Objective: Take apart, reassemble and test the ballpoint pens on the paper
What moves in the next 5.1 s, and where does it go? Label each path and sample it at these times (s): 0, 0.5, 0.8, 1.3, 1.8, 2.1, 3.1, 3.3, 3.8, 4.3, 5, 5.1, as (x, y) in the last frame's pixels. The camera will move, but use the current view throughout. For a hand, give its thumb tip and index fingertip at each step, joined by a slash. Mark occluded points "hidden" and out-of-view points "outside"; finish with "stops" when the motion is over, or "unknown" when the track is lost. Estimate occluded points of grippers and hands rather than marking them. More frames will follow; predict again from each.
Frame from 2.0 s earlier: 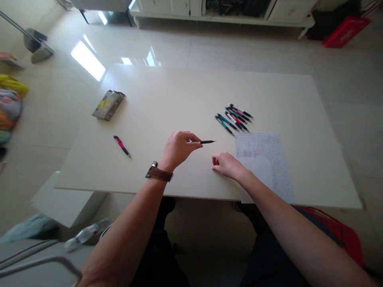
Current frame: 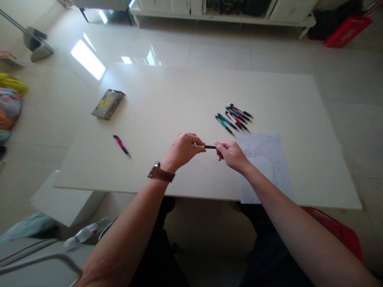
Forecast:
white pen with black grip: (205, 147) (217, 156) (286, 159) (306, 161) (302, 155) (302, 152) (267, 158) (263, 164) (260, 164) (260, 164) (277, 151) (273, 148)
scribbled sheet of paper: (265, 167) (265, 167) (265, 167) (265, 167) (265, 167) (256, 169) (248, 177) stops
left hand: (206, 150)/(205, 147) (211, 160)/(225, 144) (225, 180)/(230, 164) (230, 196)/(239, 174) (231, 186)/(241, 171) (234, 185)/(240, 174) (230, 187)/(242, 177) (230, 187)/(243, 178) (229, 186)/(242, 177) (232, 185)/(244, 174) (227, 185)/(241, 176) (226, 186)/(241, 176)
right hand: (214, 143)/(217, 155) (220, 158)/(214, 158) (306, 135)/(293, 151) (340, 141)/(303, 134) (335, 137)/(296, 128) (333, 134)/(296, 133) (249, 155)/(252, 156) (245, 163)/(247, 163) (245, 164)/(248, 166) (245, 164)/(248, 166) (260, 146)/(260, 147) (266, 143)/(260, 146)

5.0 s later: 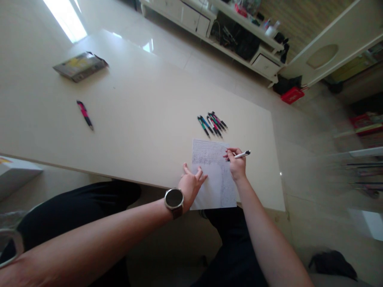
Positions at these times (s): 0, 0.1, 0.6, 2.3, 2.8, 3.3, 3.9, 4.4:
white pen with black grip: (239, 155) (236, 152) (220, 154) (203, 127) stops
pink pen barrel: (83, 110) (83, 110) (83, 110) (89, 125) (209, 144) (185, 146) (186, 146) (185, 141)
black pen grip section: (89, 121) (89, 121) (89, 121) (114, 129) (227, 153) (194, 147) (195, 148) (194, 143)
scribbled sheet of paper: (214, 174) (214, 174) (213, 174) (199, 157) (219, 175) (229, 172) stops
right hand: (228, 149)/(227, 151) (232, 147)/(228, 150) (217, 145)/(217, 156) (113, 130)/(118, 131) (223, 149)/(223, 152) (199, 136)/(198, 154) (200, 143)/(198, 155) (195, 144)/(200, 144)

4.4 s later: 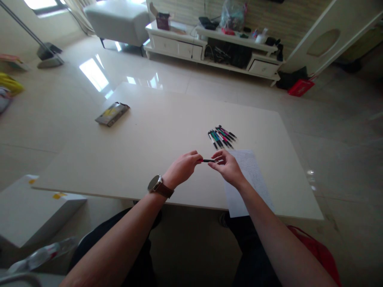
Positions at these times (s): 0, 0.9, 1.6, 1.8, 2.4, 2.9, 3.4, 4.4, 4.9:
pink pen barrel: (199, 160) (197, 161) (197, 162) (197, 162) (197, 161) (188, 157) (182, 165) (171, 164) (171, 164)
black pen grip section: (208, 160) (206, 161) (205, 162) (205, 161) (210, 158) (219, 154) (218, 156) (212, 162) (214, 160)
thin ink refill: hidden hidden hidden hidden hidden (207, 158) (207, 161) (204, 168) (190, 164)
metal pen tip cone: hidden hidden hidden hidden (219, 155) (230, 152) (229, 153) (220, 157) (221, 156)
left hand: (202, 161)/(204, 163) (201, 162)/(202, 163) (201, 162)/(202, 164) (201, 162)/(202, 164) (201, 162)/(201, 164) (190, 161)/(191, 160) (182, 164)/(182, 166) (201, 170)/(203, 172) (184, 169)/(185, 171)
right hand: (208, 161)/(213, 159) (209, 162)/(212, 157) (208, 162)/(211, 160) (207, 162)/(210, 162) (210, 154)/(209, 157) (220, 148)/(222, 151) (219, 150)/(219, 153) (211, 155)/(212, 159) (211, 154)/(213, 159)

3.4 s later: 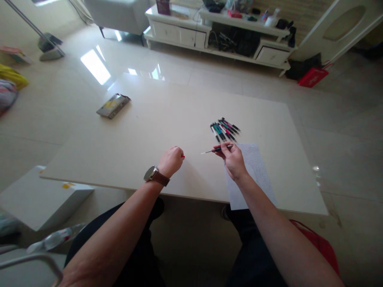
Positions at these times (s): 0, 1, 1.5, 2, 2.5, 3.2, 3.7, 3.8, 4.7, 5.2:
pink pen barrel: (183, 157) (173, 157) stops
black pen grip section: (220, 148) (214, 155) (216, 152) (204, 161) (205, 157) (202, 159) (197, 161) (198, 163) stops
thin ink refill: (208, 152) (204, 160) (192, 156) stops
metal pen tip cone: (231, 145) (222, 149) (224, 148) (217, 152) (211, 155) (209, 157) (212, 157) (211, 159) stops
left hand: (183, 157)/(183, 159) (202, 163)/(204, 165) (185, 161)/(186, 164) (206, 164)/(202, 167) (199, 159)/(198, 168) (198, 161)/(197, 167) (195, 162)/(195, 166) (194, 165)/(194, 167) (194, 168)/(192, 165) (201, 165)/(202, 163)
right hand: (221, 142)/(221, 146) (212, 147)/(213, 152) (213, 146)/(214, 151) (204, 152)/(204, 158) (207, 152)/(212, 158) (208, 160)/(205, 157) (212, 156)/(213, 159) (210, 159)/(211, 161) (210, 166)/(207, 159) (206, 175)/(204, 167)

